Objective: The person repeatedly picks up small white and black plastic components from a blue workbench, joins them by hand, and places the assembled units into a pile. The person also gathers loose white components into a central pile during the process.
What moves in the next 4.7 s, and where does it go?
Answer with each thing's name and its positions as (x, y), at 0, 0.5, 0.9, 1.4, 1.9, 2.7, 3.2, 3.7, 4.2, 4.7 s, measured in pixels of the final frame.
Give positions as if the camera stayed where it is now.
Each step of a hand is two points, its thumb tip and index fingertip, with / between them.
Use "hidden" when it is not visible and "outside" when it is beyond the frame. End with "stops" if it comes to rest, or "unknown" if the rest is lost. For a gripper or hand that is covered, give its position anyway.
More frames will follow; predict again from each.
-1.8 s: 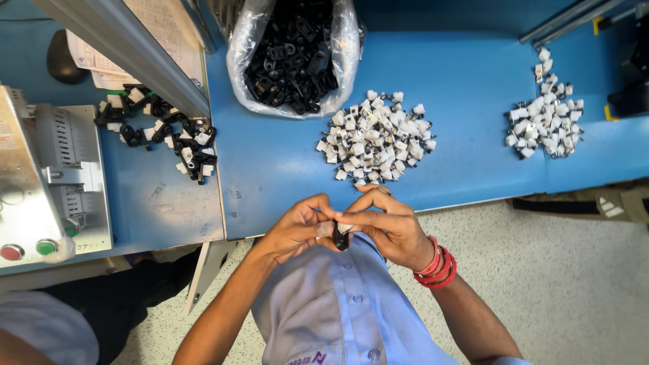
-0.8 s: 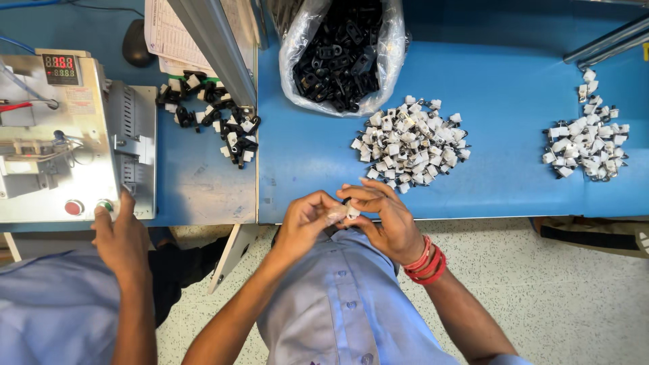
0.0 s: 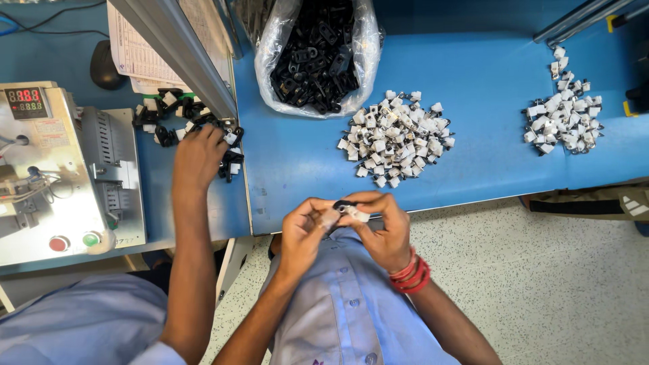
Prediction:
black plastic clip: (342, 206) (357, 208) (361, 200) (352, 195) (289, 165) stops
white plastic component: (358, 215) (365, 221) (366, 213) (364, 196) (291, 157) stops
black plastic clip: hidden hidden hidden hidden hidden (343, 169) (358, 186) (349, 222) (349, 193) (367, 198)
white plastic component: hidden hidden hidden hidden hidden (378, 177) (367, 180) (372, 213) (357, 194) (373, 203)
left hand: (328, 211)/(334, 208) (339, 206)/(347, 205) (344, 209)/(352, 195) (342, 209)/(345, 187) (296, 181)/(282, 166) (333, 171)/(339, 152) (358, 201)/(360, 170) (346, 207)/(356, 208) (343, 206)/(341, 200) (358, 205)/(366, 204)
right hand: (343, 222)/(362, 208) (358, 233)/(364, 214) (359, 222)/(369, 206) (363, 208)/(360, 185) (364, 170)/(349, 149) (368, 183)/(375, 172) (362, 188)/(376, 179) (378, 213)/(374, 207) (363, 199)/(363, 185) (373, 207)/(381, 192)

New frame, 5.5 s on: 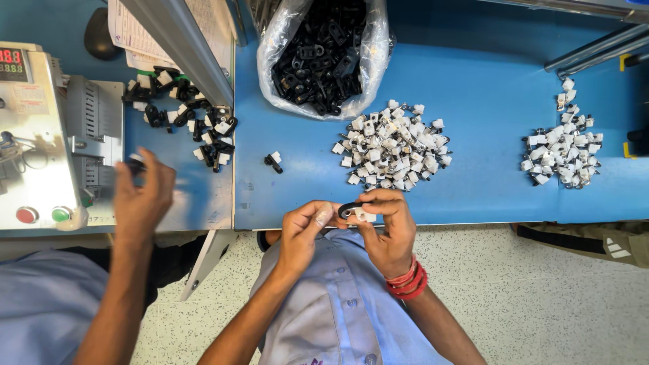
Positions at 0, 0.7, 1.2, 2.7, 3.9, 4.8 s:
black plastic clip: (349, 210) (345, 220) (346, 211) (283, 175) hidden hidden
white plastic component: (364, 215) (352, 233) (349, 227) (290, 180) hidden hidden
black plastic clip: hidden hidden hidden hidden (297, 117) (324, 257)
white plastic component: hidden hidden hidden hidden (342, 195) (344, 262)
left hand: (327, 212)/(339, 211) (329, 225)/(339, 215) (331, 224)/(338, 205) (285, 172)/(283, 166) (298, 128)/(299, 104) (324, 236)/(340, 251)
right hand: (354, 215)/(367, 205) (341, 249)/(354, 225) (336, 244)/(353, 217) (346, 207)/(352, 182) (340, 200)/(340, 187) (349, 261)/(340, 255)

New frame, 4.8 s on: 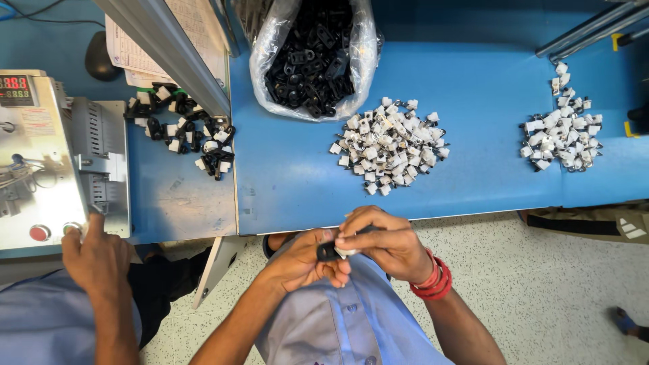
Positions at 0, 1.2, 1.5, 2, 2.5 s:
black plastic clip: (328, 251) (354, 222) (350, 222) (346, 239) (350, 230)
white plastic component: (345, 250) (365, 225) (367, 226) (351, 253) (355, 246)
left hand: (327, 231)/(343, 245) (339, 230)/(345, 223) (333, 221)/(344, 222) (334, 228)/(339, 229) (331, 232)/(344, 220)
right hand: (349, 250)/(340, 244) (357, 230)/(374, 216) (358, 227)/(370, 219) (341, 268)/(351, 241) (345, 264)/(360, 238)

